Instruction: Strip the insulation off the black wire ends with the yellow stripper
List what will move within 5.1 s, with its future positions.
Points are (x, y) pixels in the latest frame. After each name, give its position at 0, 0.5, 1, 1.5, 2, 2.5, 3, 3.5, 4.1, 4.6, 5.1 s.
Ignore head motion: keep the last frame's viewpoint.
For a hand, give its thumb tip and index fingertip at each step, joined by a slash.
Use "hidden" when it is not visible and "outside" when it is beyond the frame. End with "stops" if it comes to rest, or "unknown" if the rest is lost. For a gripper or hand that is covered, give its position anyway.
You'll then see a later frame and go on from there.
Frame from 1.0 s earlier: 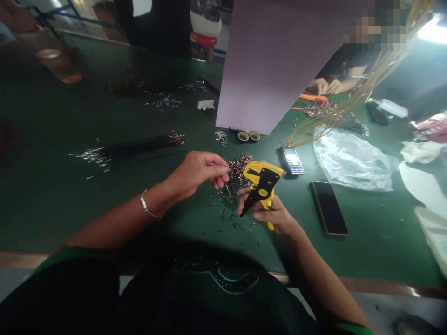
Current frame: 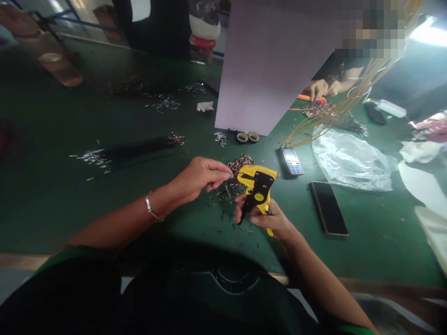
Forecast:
yellow and black wire stripper: (259, 194) (257, 195) (258, 195) (258, 197) (255, 197) (254, 198) (253, 192) (254, 192) (251, 193) (251, 191) (270, 185)
right hand: (251, 222)/(238, 201) (250, 223)/(238, 205) (249, 224)/(239, 208) (249, 223)/(243, 214) (244, 221)/(243, 216) (241, 221)/(243, 217) (243, 218)/(246, 214) (243, 217)/(246, 212) (243, 218)/(245, 212) (244, 218)/(245, 211) (256, 213)/(255, 205)

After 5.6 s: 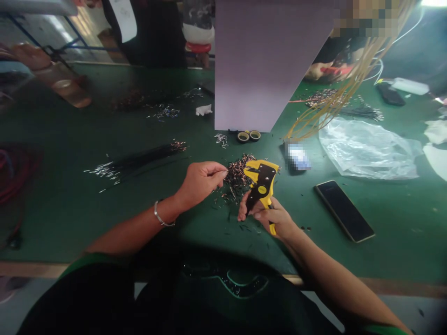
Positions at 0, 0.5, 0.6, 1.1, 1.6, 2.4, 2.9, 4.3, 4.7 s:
yellow and black wire stripper: (262, 187) (260, 187) (261, 187) (257, 189) (254, 189) (253, 191) (252, 192) (254, 191) (258, 187)
short black wire: (228, 173) (231, 182) (232, 183) (233, 187) (240, 191) (243, 194) (243, 196) (242, 195) (235, 186)
left hand: (225, 173)/(228, 175) (228, 181)/(233, 183) (229, 182)/(234, 185) (227, 183)/(232, 189) (233, 191)/(236, 201) (235, 193)/(235, 202) (237, 195)/(236, 206) (238, 193)/(242, 195) (231, 185)/(237, 185)
right hand: (256, 218)/(246, 201) (254, 217)/(242, 198) (254, 217)/(243, 198) (249, 217)/(241, 198) (244, 216)/(245, 209) (242, 215)/(241, 209) (242, 214)/(242, 211) (242, 204)/(250, 208) (245, 205)/(247, 200)

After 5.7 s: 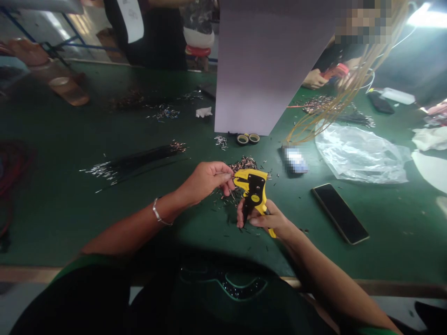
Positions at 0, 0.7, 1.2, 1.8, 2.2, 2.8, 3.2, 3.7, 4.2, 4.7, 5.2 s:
yellow and black wire stripper: (255, 195) (256, 198) (255, 199) (255, 200) (255, 200) (252, 201) (250, 202) (247, 201) (246, 200) (283, 176) (262, 182)
left hand: (233, 177)/(234, 178) (233, 179)/(234, 180) (234, 181)/(234, 181) (234, 182)/(233, 182) (234, 182)/(233, 180) (233, 180)/(233, 179) (233, 180)/(232, 179) (232, 178)/(232, 180) (233, 178)/(231, 179) (230, 170)/(226, 171) (229, 175)/(229, 177)
right hand: (251, 224)/(240, 209) (251, 227)/(239, 211) (251, 227)/(240, 213) (249, 227)/(243, 218) (246, 225)/(244, 219) (244, 225)/(244, 219) (243, 226)/(246, 220) (247, 227)/(245, 218) (248, 227)/(244, 215) (273, 193)/(268, 185) (255, 208)/(248, 194)

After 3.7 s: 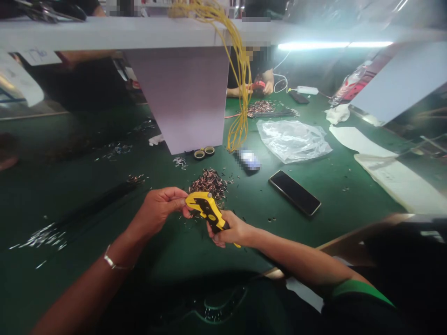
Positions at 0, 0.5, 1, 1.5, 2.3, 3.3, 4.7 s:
yellow and black wire stripper: (211, 215) (210, 214) (235, 181) (218, 192) (214, 205) stops
left hand: (189, 199)/(190, 200) (189, 199)/(189, 200) (186, 191)/(184, 193) (187, 196)/(188, 198) (188, 194)/(187, 200) (190, 197)/(187, 204) (190, 197)/(190, 202)
right hand: (217, 241)/(213, 232) (217, 240)/(211, 230) (230, 199)/(225, 193) (218, 219)/(209, 207) (218, 237)/(205, 223) (217, 241)/(205, 228) (214, 237)/(206, 222)

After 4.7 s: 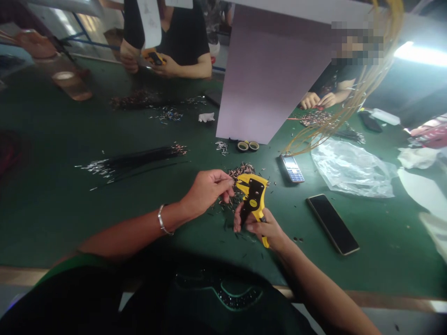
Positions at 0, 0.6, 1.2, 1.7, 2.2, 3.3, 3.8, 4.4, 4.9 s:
short black wire: (234, 183) (236, 189) (237, 193) (238, 194) (237, 194) (231, 186) stops
left hand: (234, 183)/(233, 187) (237, 189)/(237, 192) (239, 192)/(238, 195) (239, 194)/(238, 197) (238, 194)/(237, 197) (230, 184)/(232, 184) (233, 188)/(233, 189) stops
right hand: (245, 229)/(238, 212) (244, 228)/(238, 211) (245, 226)/(239, 209) (246, 224)/(240, 207) (246, 224)/(240, 207) (247, 231)/(238, 213) (249, 236)/(237, 217) (247, 237)/(238, 221) (243, 234)/(242, 228)

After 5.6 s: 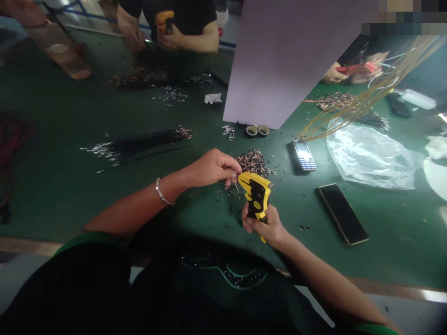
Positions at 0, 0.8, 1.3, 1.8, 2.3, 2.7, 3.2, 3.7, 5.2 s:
yellow and black wire stripper: (256, 202) (267, 189) (266, 188) (283, 176) (279, 179) (284, 178) (269, 183) (263, 183) (264, 182)
short black wire: (237, 176) (236, 171) (237, 175) (246, 188) (250, 194) (248, 192) (243, 175) (246, 166) (249, 176)
left hand: (237, 176)/(242, 179) (238, 169)/(236, 173) (236, 171)/(238, 171) (241, 187)/(246, 189) (244, 197)/(250, 202) (243, 192)/(247, 196) (242, 176)/(243, 176) (245, 168)/(244, 167) (247, 176)/(247, 177)
right hand: (243, 220)/(246, 217) (251, 209)/(252, 204) (251, 210)/(250, 200) (261, 195)/(262, 184) (256, 199)/(259, 194) (260, 197)/(263, 191) (252, 205)/(251, 195) (250, 205)/(246, 191) (250, 203)/(247, 189)

